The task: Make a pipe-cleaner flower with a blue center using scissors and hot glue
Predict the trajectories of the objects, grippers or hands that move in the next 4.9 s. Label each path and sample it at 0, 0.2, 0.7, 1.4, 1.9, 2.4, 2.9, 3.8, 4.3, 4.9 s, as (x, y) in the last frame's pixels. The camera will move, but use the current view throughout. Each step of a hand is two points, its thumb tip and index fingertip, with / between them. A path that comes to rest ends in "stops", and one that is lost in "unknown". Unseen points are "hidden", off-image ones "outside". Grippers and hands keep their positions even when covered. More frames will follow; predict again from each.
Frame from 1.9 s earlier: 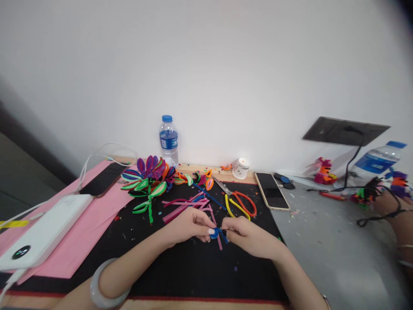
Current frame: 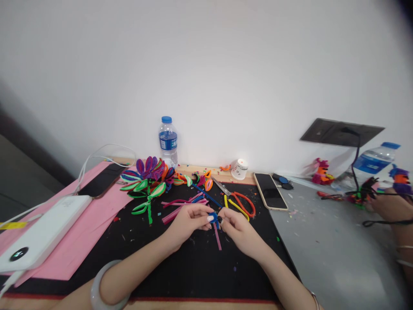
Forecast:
left hand: (213, 218)/(214, 213) (214, 219)/(215, 214) (215, 223)/(215, 217) (215, 232)/(210, 225) (216, 232)/(214, 221) (216, 228)/(212, 220) (216, 226)/(211, 219) (216, 229)/(208, 221) (216, 232)/(205, 222) (216, 234)/(205, 223)

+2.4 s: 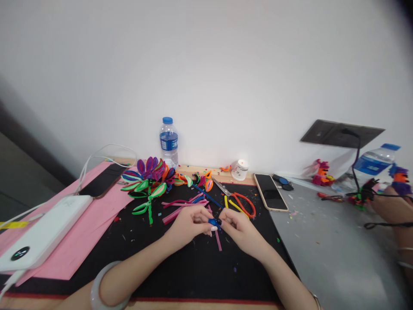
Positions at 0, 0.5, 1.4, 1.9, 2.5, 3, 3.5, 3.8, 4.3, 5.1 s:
right hand: (221, 222)/(223, 229) (226, 225)/(225, 232) (222, 227)/(221, 234) (220, 227)/(221, 234) (220, 228)/(221, 235) (220, 227)/(222, 234) (219, 225)/(222, 233) (219, 223)/(221, 231) (220, 221)/(221, 222) (219, 221)/(220, 221)

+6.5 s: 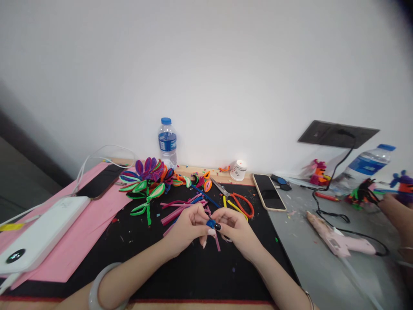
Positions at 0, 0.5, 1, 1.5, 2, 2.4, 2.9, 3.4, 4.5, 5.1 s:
blue pipe-cleaner coil: (212, 224) (211, 225) (212, 224) (212, 223) (212, 223) (211, 220) (213, 217) (209, 222) (210, 215) (218, 212)
left hand: (216, 230)/(204, 220) (216, 231)/(205, 220) (215, 230)/(210, 221) (214, 227)/(210, 221) (214, 227)/(211, 221) (214, 224)/(211, 217) (214, 227)/(211, 211) (212, 230)/(211, 226) (207, 221)/(205, 225) (207, 220)/(208, 218)
right hand: (215, 226)/(212, 221) (215, 227)/(211, 221) (215, 226)/(212, 222) (216, 224)/(211, 222) (214, 226)/(210, 224) (215, 223)/(212, 220) (217, 219)/(214, 216) (213, 225)/(208, 221) (217, 223)/(210, 221) (223, 211)/(222, 214)

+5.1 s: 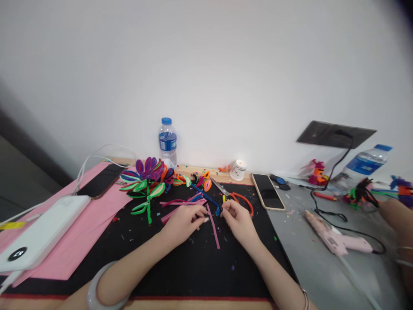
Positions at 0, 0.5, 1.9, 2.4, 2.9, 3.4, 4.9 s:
blue pipe-cleaner coil: (218, 211) (209, 213) (211, 216) (211, 217) (211, 223) (210, 229) (211, 223)
left hand: (206, 219)/(208, 217) (211, 218)/(213, 218) (213, 217)/(212, 224) (213, 217)/(211, 225) (213, 222)/(210, 233) (214, 226)/(209, 236) (214, 222)/(210, 232)
right hand: (222, 210)/(222, 213) (218, 209)/(218, 216) (219, 211)/(219, 211) (218, 216)/(219, 225) (217, 221)/(220, 230) stops

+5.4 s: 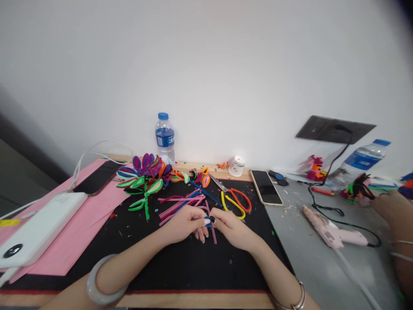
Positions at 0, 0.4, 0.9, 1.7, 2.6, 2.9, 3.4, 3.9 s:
blue pipe-cleaner coil: (208, 221) (208, 231) (210, 218) (213, 230) (208, 209) (210, 210) (207, 208) (204, 206)
left hand: (212, 221)/(208, 231) (212, 230)/(207, 241) (212, 218)/(210, 230) (216, 230)/(211, 243) (210, 213)/(206, 211) (210, 214)/(208, 210) (207, 209)/(209, 200) (205, 207)/(205, 202)
right hand: (213, 218)/(215, 228) (213, 228)/(213, 238) (215, 216)/(217, 223) (214, 213)/(218, 223) (214, 215)/(211, 208) (217, 213)/(212, 211) (217, 212)/(213, 206) (231, 200)/(233, 203)

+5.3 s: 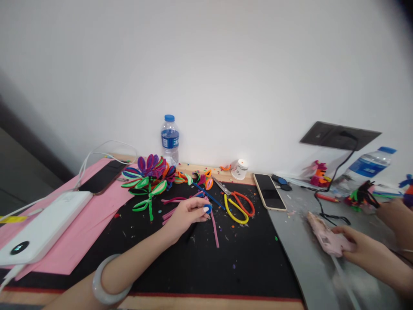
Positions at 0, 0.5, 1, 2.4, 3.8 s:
pink hot glue gun: (329, 238) (290, 224) (240, 207) (239, 212) (238, 213)

